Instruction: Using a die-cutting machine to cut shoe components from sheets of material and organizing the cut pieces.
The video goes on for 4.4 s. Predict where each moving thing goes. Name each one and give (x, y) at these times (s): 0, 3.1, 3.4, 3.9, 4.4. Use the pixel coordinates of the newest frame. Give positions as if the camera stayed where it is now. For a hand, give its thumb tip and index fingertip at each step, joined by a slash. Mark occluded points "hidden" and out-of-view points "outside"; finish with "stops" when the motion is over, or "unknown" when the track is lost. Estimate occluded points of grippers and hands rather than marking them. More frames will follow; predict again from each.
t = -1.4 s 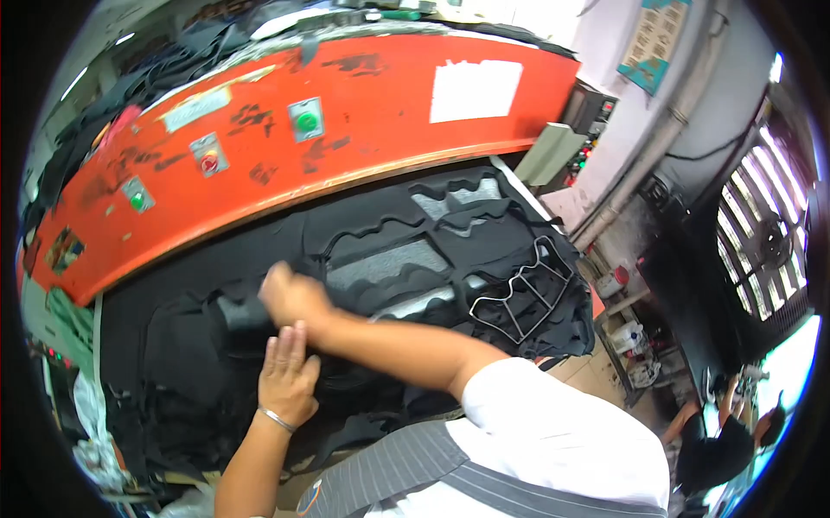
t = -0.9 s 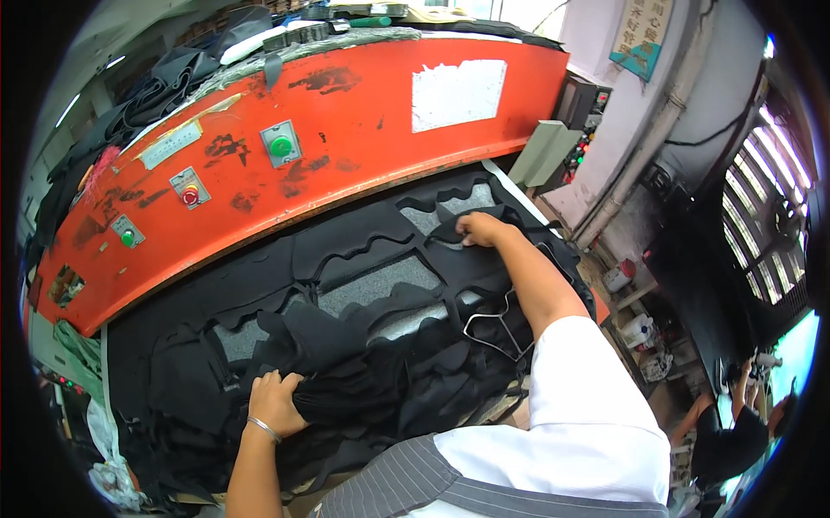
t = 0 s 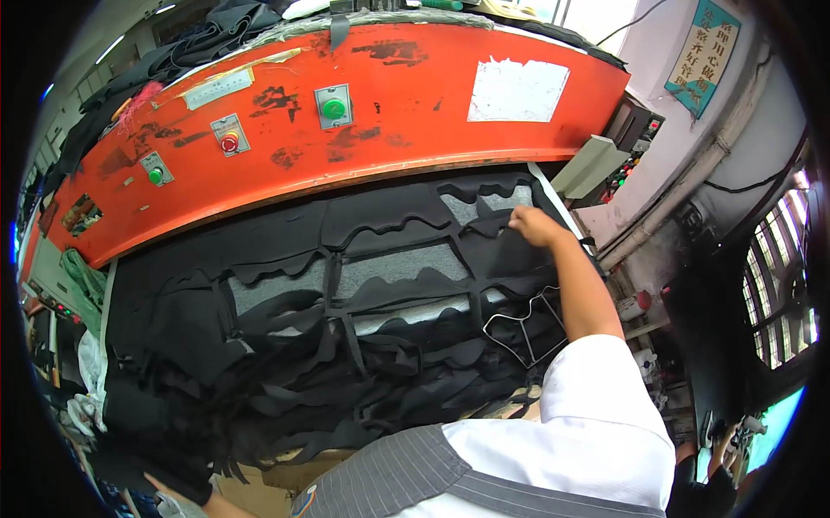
stack of black cut pieces: (499, 243) hidden hidden outside hidden
left hand: (158, 454)/(146, 440) outside outside unknown

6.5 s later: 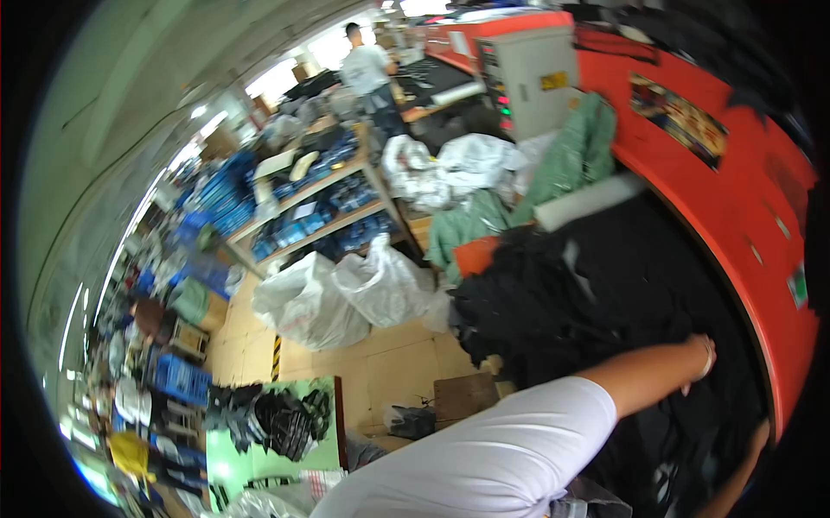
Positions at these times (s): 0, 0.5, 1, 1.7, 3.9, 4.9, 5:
bundle of black cut pieces: (687, 401) (650, 345) (640, 346) (579, 328) (599, 276) (553, 287) (551, 293)
left hand: (667, 382)/(680, 354) (644, 350)/(662, 312) (634, 397)/(644, 384) (554, 393)/(576, 377) (550, 255)/(553, 246) (526, 299)/(532, 294) (524, 303)/(530, 298)

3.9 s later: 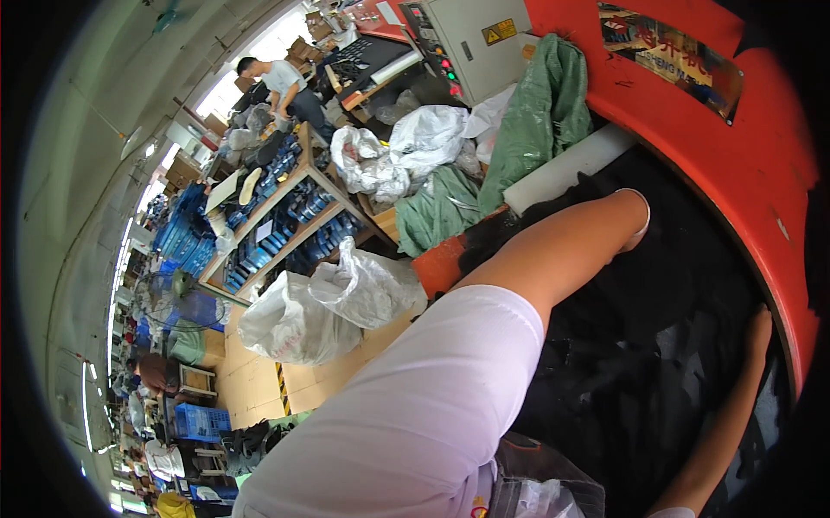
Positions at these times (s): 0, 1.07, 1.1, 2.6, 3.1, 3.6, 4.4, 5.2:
bundle of black cut pieces: (642, 278) (585, 306) (582, 313) (319, 257) (306, 306) (351, 349) (326, 474) outside
small stack of black cut pieces: hidden hidden hidden (653, 213) (646, 204) (676, 222) (320, 406) hidden
left hand: (586, 258)/(590, 244) (554, 318)/(561, 313) (552, 323)/(559, 318) (322, 224)/(340, 219) (303, 308)/(324, 303) (357, 389)/(340, 362) (343, 506)/(325, 475) outside
right hand: (755, 297)/(752, 297) (750, 352)/(774, 299) (753, 342)/(776, 293) (714, 240)/(714, 252) (699, 221)/(717, 240) (675, 218)/(680, 212) (325, 443)/(314, 438) outside

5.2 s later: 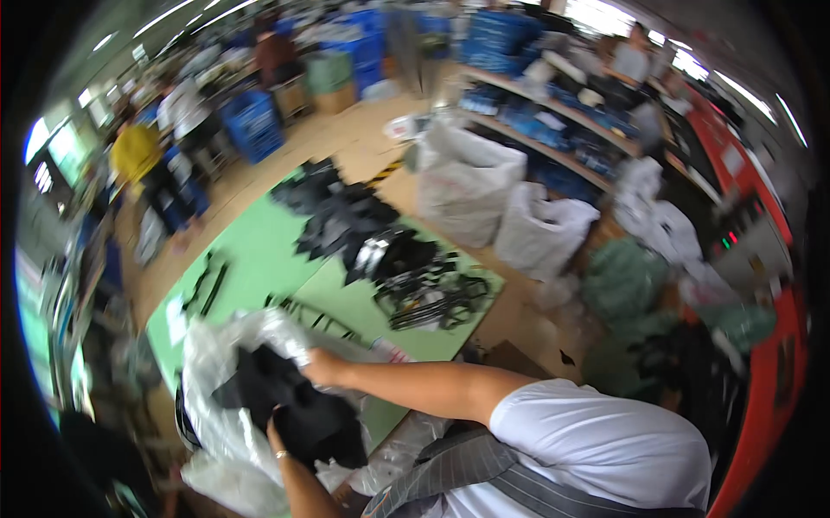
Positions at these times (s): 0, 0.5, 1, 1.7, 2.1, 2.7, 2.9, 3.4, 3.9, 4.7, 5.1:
layered black fabric sheets: (687, 388) (687, 388) (687, 388) (687, 388) (687, 388) outside outside outside outside outside outside
bundle of black cut pieces: (296, 404) (299, 310) hidden hidden hidden hidden hidden hidden hidden hidden hidden
left hand: (300, 388)/(308, 381) (296, 299)/(275, 319) unknown
right hand: (328, 354)/(330, 352) (482, 332)/(481, 320) outside unknown

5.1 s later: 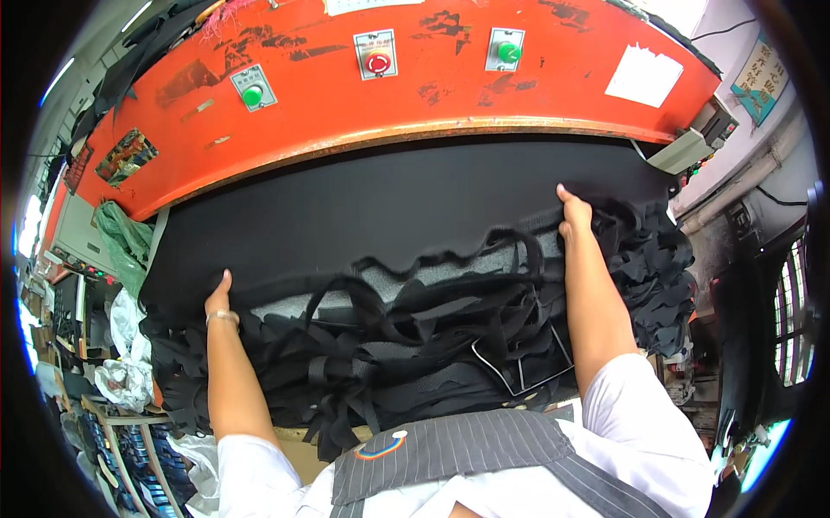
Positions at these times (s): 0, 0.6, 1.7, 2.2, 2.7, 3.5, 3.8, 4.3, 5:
layered black fabric sheets: (409, 265) (438, 262) (504, 254) (576, 237) (558, 239) (542, 254) (511, 249) (471, 267) (370, 262)
left hand: (227, 271)/(225, 285) (229, 264)/(225, 276) (327, 235)/(325, 228) (496, 274)/(497, 254) (496, 277)/(490, 272) (470, 271)/(468, 259) (472, 268)/(467, 258) (479, 354)/(470, 335) (235, 312)/(226, 304)
right hand: (554, 185)/(556, 187) (568, 204)/(573, 214) (667, 242)/(688, 229) (682, 312)/(694, 307) (622, 259)/(625, 243) (688, 290)/(689, 278) (639, 218)/(642, 195) (613, 216)/(618, 199) (537, 232)/(536, 234)

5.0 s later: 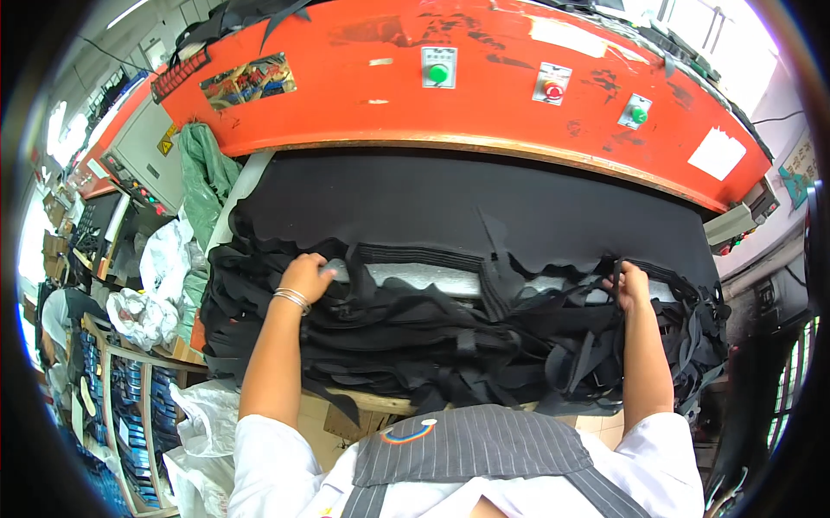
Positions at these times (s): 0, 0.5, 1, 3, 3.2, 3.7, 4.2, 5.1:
wavy metal cutting die: hidden hidden hidden (747, 296) (648, 139) (313, 206) (316, 211) (324, 171)
layered black fabric sheets: (460, 259) (437, 262) (436, 271) stops
left hand: (322, 276)/(313, 265) (267, 302)/(257, 303) (223, 248)/(211, 244) (276, 288)/(273, 253) (263, 289)/(261, 260) (269, 235)/(269, 226) (267, 235)/(267, 227) (294, 175)/(288, 163)
right hand: (609, 262)/(606, 264) (611, 247)/(609, 252) (645, 336)/(655, 322) (777, 297)/(770, 305) (687, 137)/(664, 157) (300, 239)/(305, 229) (355, 251)/(359, 219) (457, 145)/(480, 117)

